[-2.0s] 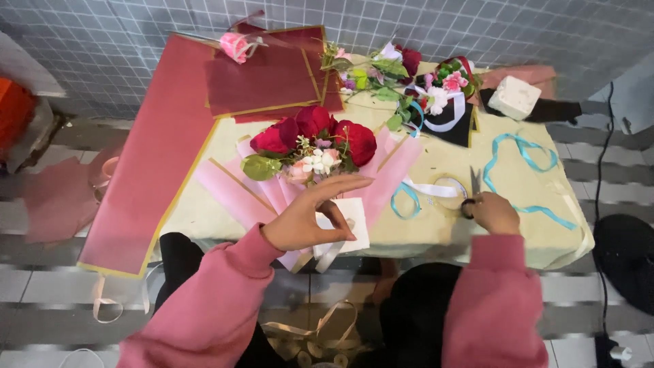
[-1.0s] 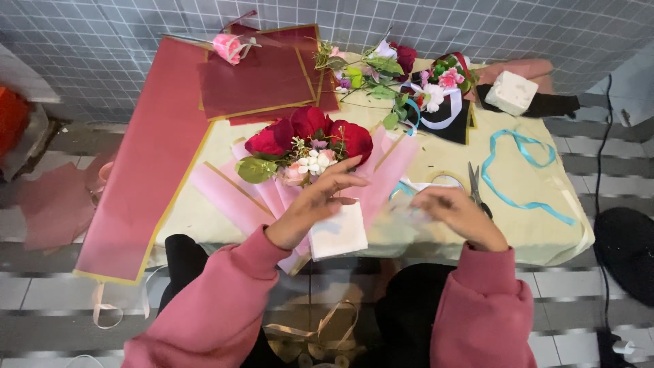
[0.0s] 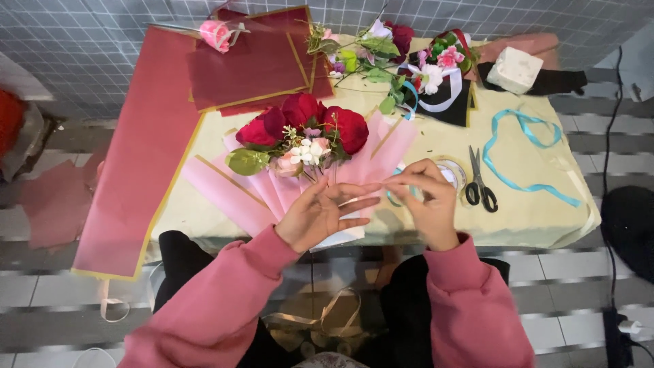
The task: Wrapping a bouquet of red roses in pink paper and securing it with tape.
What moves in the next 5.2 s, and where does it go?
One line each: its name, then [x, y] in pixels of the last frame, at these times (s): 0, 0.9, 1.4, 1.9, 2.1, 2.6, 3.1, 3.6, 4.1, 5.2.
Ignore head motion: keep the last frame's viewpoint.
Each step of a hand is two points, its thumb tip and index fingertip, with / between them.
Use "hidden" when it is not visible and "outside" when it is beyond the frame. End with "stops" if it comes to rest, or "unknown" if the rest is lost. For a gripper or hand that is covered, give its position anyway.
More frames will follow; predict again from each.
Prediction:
strip of clear tape: [380, 185] [374, 211] [373, 211] [377, 205] [377, 200] [366, 204] [366, 208] [368, 211] [371, 211] [368, 199]
left hand: [325, 175]/[369, 188] [356, 199]/[382, 192] [365, 200]/[376, 194] [367, 194]/[359, 200] [368, 193]/[360, 200] [360, 188]/[363, 196] stops
right hand: [391, 184]/[390, 178] [364, 223]/[405, 201] [362, 222]/[410, 197] [379, 212]/[395, 192] [385, 203]/[380, 202] [367, 205]/[363, 210] [364, 217]/[365, 210] [369, 212]/[368, 211] [382, 202]/[374, 209] [374, 201]/[367, 200]

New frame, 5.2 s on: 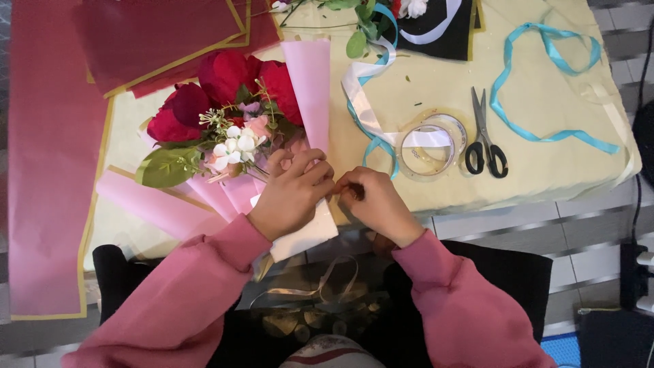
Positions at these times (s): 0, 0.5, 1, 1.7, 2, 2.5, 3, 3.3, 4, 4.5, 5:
strip of clear tape: [339, 190] [336, 188] [339, 185] [341, 194] [336, 197] [343, 193] [333, 200] [332, 202] hidden hidden hidden
right hand: [346, 193]/[338, 192] [341, 200]/[331, 187] [341, 201]/[332, 182] [351, 188]/[340, 187] [338, 201]/[333, 199] [350, 189]/[351, 187] [334, 204]/[337, 204] [337, 208]/[335, 209] [325, 215]/[342, 193] [325, 239]/[337, 204] [321, 237]/[317, 213]

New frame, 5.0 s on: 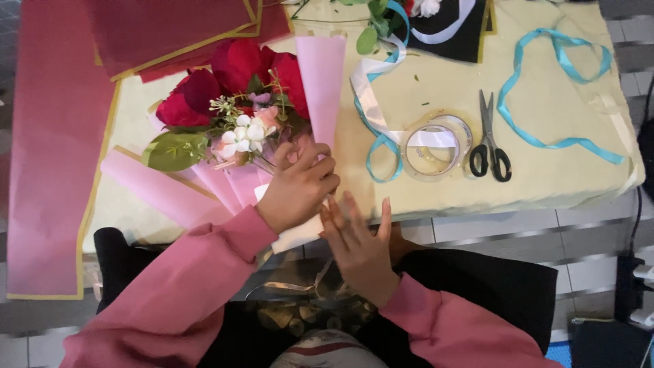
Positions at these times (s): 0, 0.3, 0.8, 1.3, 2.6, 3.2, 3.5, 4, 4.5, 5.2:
red rose bouquet in pink paper with foam base: [251, 149] [253, 151] [253, 152] [265, 149] [272, 136] [268, 137] [275, 133] [272, 134] stops
left hand: [325, 184]/[328, 183] [327, 185]/[329, 186] [331, 180]/[337, 176] [331, 171]/[336, 174] [266, 221]/[263, 211] [256, 217]/[248, 201] [249, 210]/[245, 199] [241, 204]/[248, 197] [240, 207]/[260, 190] [271, 215]/[252, 191]
right hand: [324, 232]/[322, 207] [321, 251]/[316, 237] [317, 238]/[334, 201] [310, 224]/[346, 174] [301, 237]/[270, 200] [295, 239]/[267, 201] [302, 233]/[258, 203] [302, 233]/[266, 199] [303, 237]/[267, 197] [289, 220]/[277, 179]

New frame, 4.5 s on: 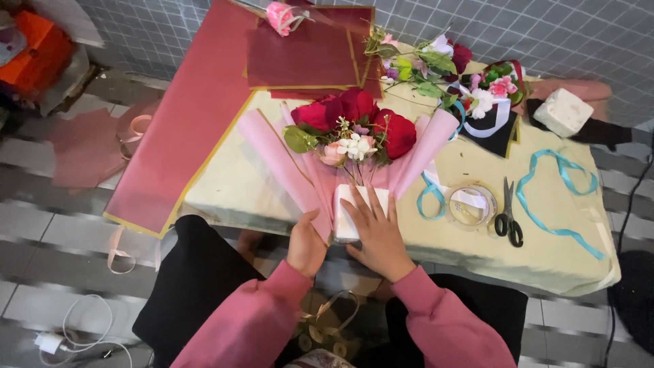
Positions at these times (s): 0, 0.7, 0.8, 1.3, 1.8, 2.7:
left hand: [314, 204]/[325, 199] [330, 219]/[319, 197] [331, 216]/[318, 196] [322, 231]/[325, 214] [317, 233]/[323, 220] [336, 231]/[339, 212]
right hand: [350, 245]/[341, 201] [354, 223]/[356, 189] [352, 223]/[372, 184] [367, 227]/[388, 201] [363, 228]/[389, 201] [361, 230]/[390, 203]

